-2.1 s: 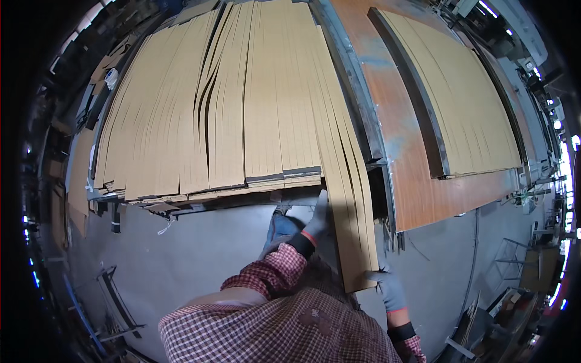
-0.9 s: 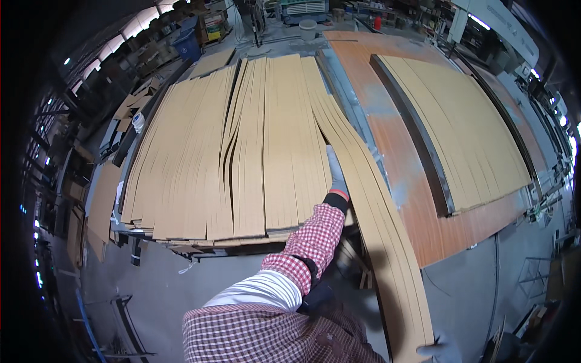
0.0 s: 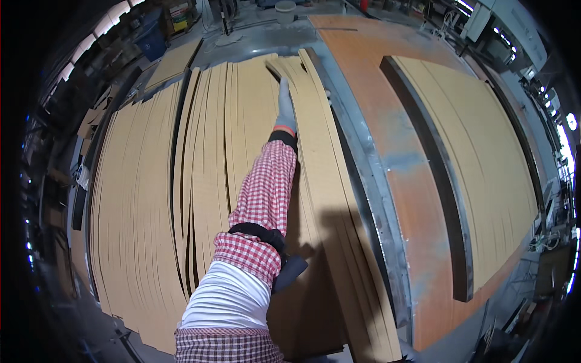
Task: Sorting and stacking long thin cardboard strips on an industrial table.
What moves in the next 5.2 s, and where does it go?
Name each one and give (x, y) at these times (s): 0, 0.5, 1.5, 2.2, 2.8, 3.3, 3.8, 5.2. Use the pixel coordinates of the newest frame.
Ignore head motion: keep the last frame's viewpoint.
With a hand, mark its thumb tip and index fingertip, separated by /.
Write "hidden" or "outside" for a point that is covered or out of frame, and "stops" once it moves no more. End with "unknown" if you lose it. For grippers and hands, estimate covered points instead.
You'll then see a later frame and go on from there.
bundle of long tan cardboard strips: (325, 172) (322, 159) (338, 168) (335, 216) (315, 228) (338, 216) (352, 304) (352, 304)
left hand: (283, 78)/(319, 80) (284, 69)/(305, 68) (310, 90)/(304, 86) (324, 276)/(326, 251) (336, 328)/(333, 323) (357, 326)/(359, 312) outside/(329, 358) (200, 311)/(192, 291)
right hand: outside/(390, 343) (394, 350)/(396, 324) (384, 351)/(386, 328) (370, 328)/(375, 303) (364, 294)/(376, 274) (370, 287)/(378, 257) (317, 248)/(326, 222) (255, 349)/(262, 341)

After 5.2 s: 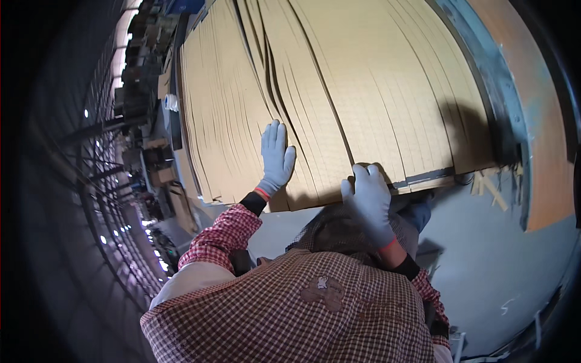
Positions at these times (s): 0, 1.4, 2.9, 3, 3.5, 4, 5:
bundle of long tan cardboard strips: (298, 77) (292, 88) (289, 107) (290, 108) (293, 97) (294, 92) (288, 62)
left hand: (292, 147)/(282, 125) (280, 148)/(269, 125) (280, 148)/(273, 132) (286, 150)/(280, 134) (321, 160)/(310, 141) (321, 161)/(310, 139) (311, 163)/(308, 146)
right hand: (348, 181)/(357, 171) (328, 194)/(341, 174) (347, 191)/(338, 169) (347, 191)/(339, 169) (343, 186)/(335, 162) (343, 185)/(336, 163) (339, 182)/(353, 153)

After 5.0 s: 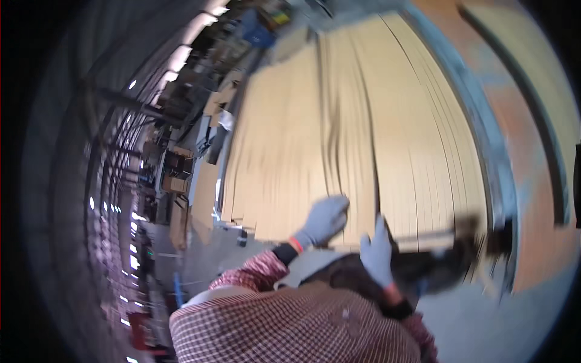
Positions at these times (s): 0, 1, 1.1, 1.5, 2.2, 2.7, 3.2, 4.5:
bundle of long tan cardboard strips: (386, 123) (367, 133) (370, 137) (372, 142) (400, 119) (446, 126) (449, 109) (439, 120)
left hand: (345, 215)/(348, 201) (356, 222)/(356, 210) (357, 223)/(356, 212) (338, 153)/(374, 149) (347, 74)/(378, 63) (368, 50)/(400, 32) (399, 42)/(427, 40) (393, 34)/(404, 35)
right hand: (365, 235)/(382, 216) (381, 237)/(383, 221) (384, 235)/(385, 220) (363, 220)/(378, 193) (406, 299)/(439, 253) outside outside/(486, 345) (475, 287)/(479, 280)

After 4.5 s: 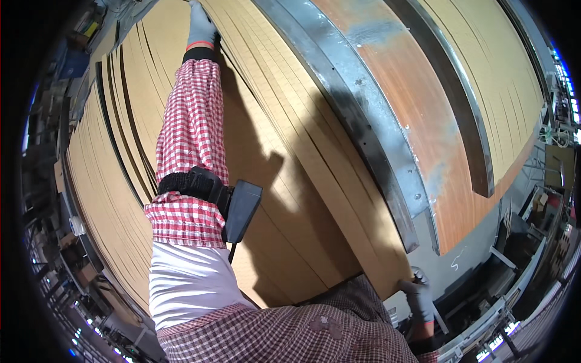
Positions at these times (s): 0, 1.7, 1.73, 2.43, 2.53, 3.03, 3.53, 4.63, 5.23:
bundle of long tan cardboard strips: (290, 113) (335, 177) (334, 178) (306, 131) (306, 137) (329, 143) (333, 163) (311, 156) (311, 156)
left hand: (196, 4)/outside (365, 251)/(359, 231) (366, 250)/(359, 231) (370, 206)/(354, 179) (370, 207)/(355, 180) (369, 197)/(355, 168) (371, 207)/(365, 180) (339, 213)/(338, 184) (330, 303)/(323, 290)
right hand: (402, 284)/(403, 272) (392, 238)/(389, 242) (392, 238)/(390, 243) (364, 166)/(364, 123) (364, 174)/(363, 124) (365, 167)/(366, 131) (383, 223)/(384, 191) (385, 249)/(381, 229) (399, 246)/(397, 234)

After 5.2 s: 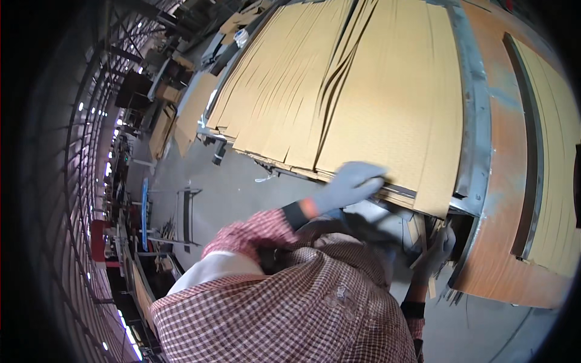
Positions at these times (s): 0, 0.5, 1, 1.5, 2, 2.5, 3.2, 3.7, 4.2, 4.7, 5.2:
bundle of long tan cardboard strips: (340, 73) (340, 73) (339, 97) (336, 88) (339, 86) (330, 87) (329, 93) (330, 85) (396, 118) (444, 101) (448, 82)
left hand: (379, 185)/(384, 172) (299, 147)/(304, 143) (299, 147)/(304, 142) (297, 137)/(303, 134) (296, 131)/(303, 131) (293, 130)/(300, 130) (300, 141)/(303, 146) (304, 75)/(347, 79) (366, 56)/(404, 56) (424, 19)/(443, 24) (434, 12)/(428, 7)
right hand: (440, 230)/(444, 223) (320, 164)/(328, 157) (321, 165)/(333, 160) (317, 159)/(334, 149) (313, 159)/(331, 149) (351, 165)/(369, 151) (328, 160)/(332, 158) (315, 142)/(335, 125) (373, 347)/(387, 337) (408, 327)/(418, 320) (434, 245)/(443, 237)

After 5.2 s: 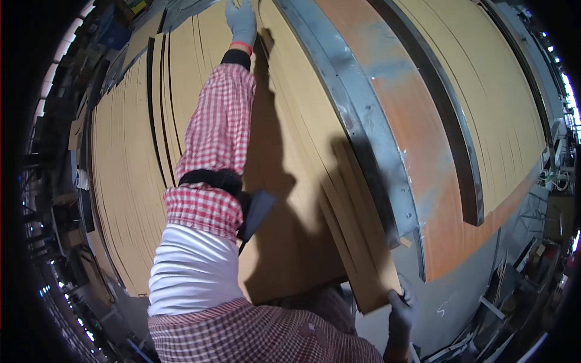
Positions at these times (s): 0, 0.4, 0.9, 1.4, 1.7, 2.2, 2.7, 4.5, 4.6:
bundle of long tan cardboard strips: (313, 127) (322, 152) (324, 140) (317, 118) stops
bundle of long tan cardboard strips: hidden (202, 180) (202, 180) (202, 180) (202, 180) (202, 180) (202, 180) (212, 191) (213, 192)
left hand: (248, 3)/(238, 1) (318, 218)/(312, 194) (358, 246)/(350, 226) (249, 310)/(240, 296) (178, 287)/(173, 278) (184, 289)/(188, 281) (182, 287)/(190, 280) (180, 299)/(185, 295) (180, 299)/(186, 294)
right hand: (390, 296)/(394, 277) (387, 263)/(388, 266) (385, 234)/(384, 224) (407, 256)/(407, 247) (260, 315)/(258, 305) (212, 288)/(206, 282) (186, 296)/(189, 291) (208, 294)/(217, 290) (208, 294)/(217, 290)

